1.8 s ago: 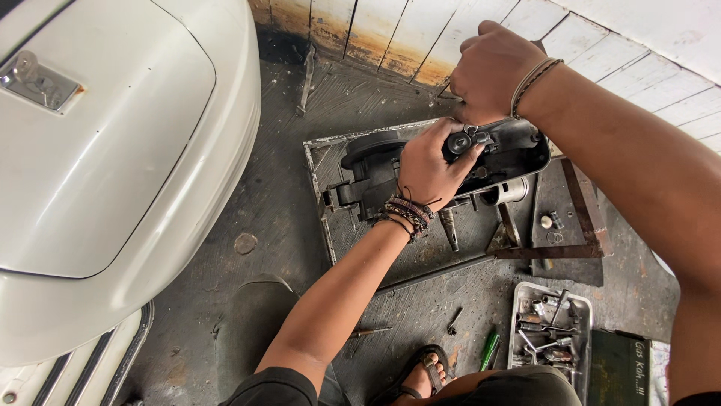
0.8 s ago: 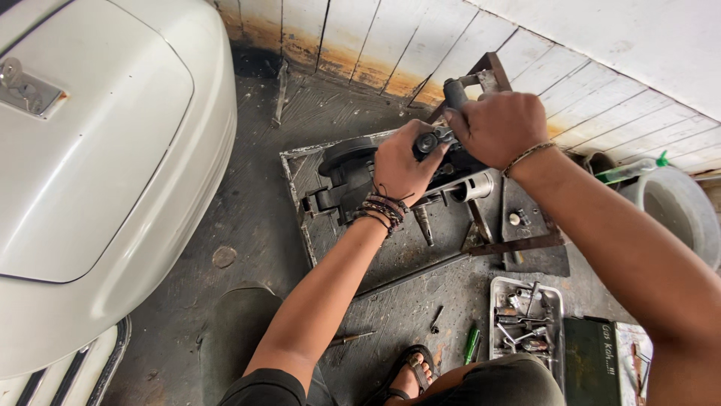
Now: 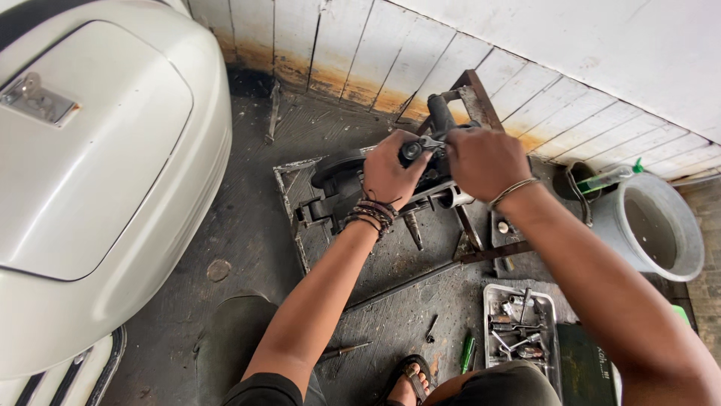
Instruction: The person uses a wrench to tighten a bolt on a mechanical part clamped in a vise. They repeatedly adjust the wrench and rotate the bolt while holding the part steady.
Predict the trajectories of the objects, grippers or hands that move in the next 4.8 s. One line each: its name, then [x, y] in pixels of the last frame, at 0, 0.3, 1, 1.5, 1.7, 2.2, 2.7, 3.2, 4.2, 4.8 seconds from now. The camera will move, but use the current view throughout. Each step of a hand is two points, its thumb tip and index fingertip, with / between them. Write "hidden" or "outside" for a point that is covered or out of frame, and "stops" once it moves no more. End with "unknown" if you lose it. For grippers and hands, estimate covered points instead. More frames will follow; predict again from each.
small metal wrench: [437, 144] [435, 133] [429, 128] [423, 138] [423, 138] [430, 139] [434, 141] [442, 137] [424, 138] [425, 139]
right hand: [447, 153]/[450, 150] [445, 125]/[444, 125] [422, 110]/[458, 116] [409, 120]/[437, 113] [411, 119]/[432, 112] [434, 120]/[457, 131] [442, 148]/[456, 146] [453, 128]/[455, 130] [407, 124]/[420, 114] [415, 116]/[450, 124]

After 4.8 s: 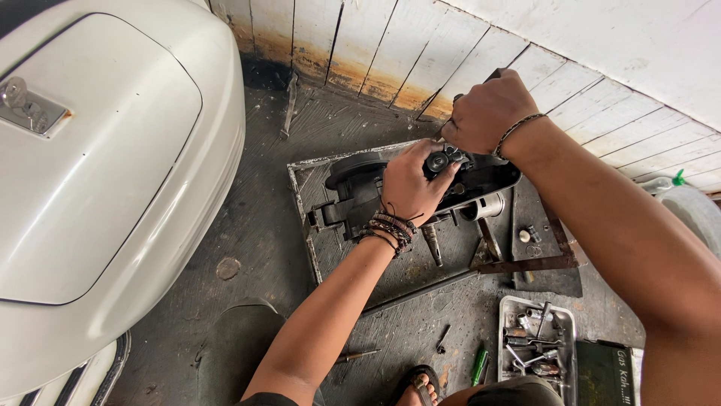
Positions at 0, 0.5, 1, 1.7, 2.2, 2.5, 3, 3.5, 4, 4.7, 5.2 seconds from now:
small metal wrench: [451, 148] [462, 150] [461, 156] [469, 140] [454, 136] [448, 145] [449, 146] [453, 150] [459, 153] [471, 143] [455, 142]
right hand: [441, 123]/[479, 132] [465, 122]/[496, 150] [473, 175]/[473, 167] [483, 135]/[479, 129] [445, 123]/[464, 117] [435, 125]/[450, 118] [436, 121]/[451, 117] [450, 124]/[465, 131] [469, 151]/[487, 150] [487, 140]/[484, 139] [447, 123]/[471, 123]

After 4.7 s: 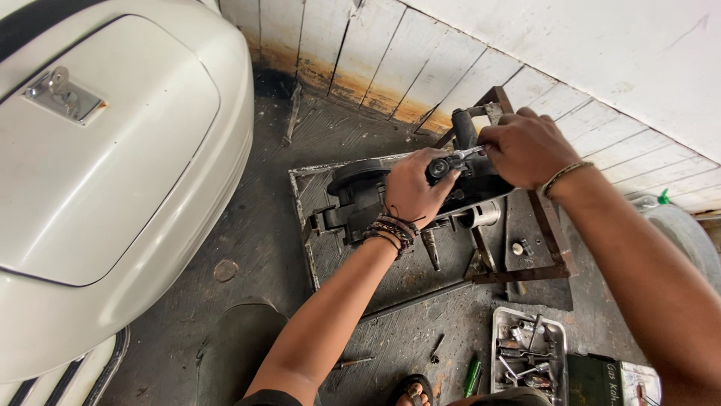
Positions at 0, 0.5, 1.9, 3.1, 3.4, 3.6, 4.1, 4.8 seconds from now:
small metal wrench: [470, 152] [455, 150] [457, 162] [459, 148] [452, 151] [448, 155] stops
right hand: [485, 149]/[482, 148] [448, 132]/[470, 134] [453, 145]/[482, 148] [463, 142]/[463, 131] [447, 143]/[461, 134] [441, 137]/[457, 134] [437, 134]/[453, 131] [440, 138]/[467, 139]

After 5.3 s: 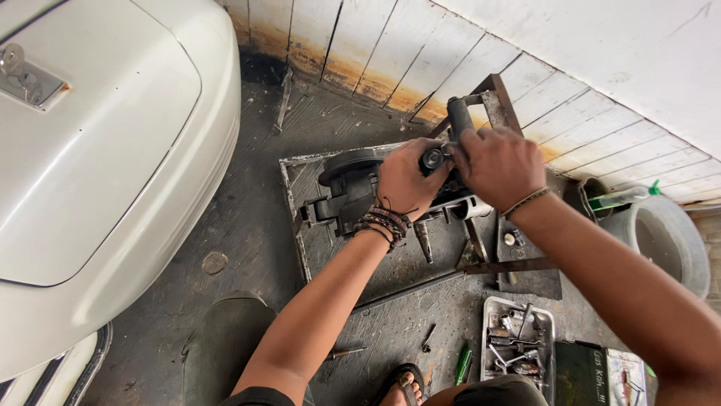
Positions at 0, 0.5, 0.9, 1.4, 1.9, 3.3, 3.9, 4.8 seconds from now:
small metal wrench: [448, 151] [465, 143] [454, 138] [440, 143] [443, 150] [448, 151] [461, 152] [459, 142]
right hand: [456, 153]/[475, 151] [482, 142]/[480, 135] [456, 135]/[465, 129] [439, 124]/[454, 129] [436, 131]/[452, 132] [444, 139]/[456, 129] [473, 165]/[471, 153] [450, 150]/[450, 142]

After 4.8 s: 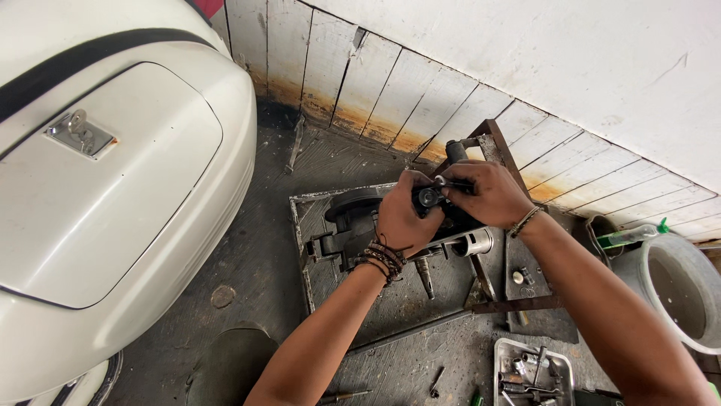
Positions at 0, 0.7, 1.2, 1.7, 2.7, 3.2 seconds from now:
left hand: [434, 204]/[427, 183] [438, 196]/[427, 187] [432, 194]/[428, 195] [429, 195]/[425, 193] [430, 195]/[419, 196] [432, 194]/[418, 194]

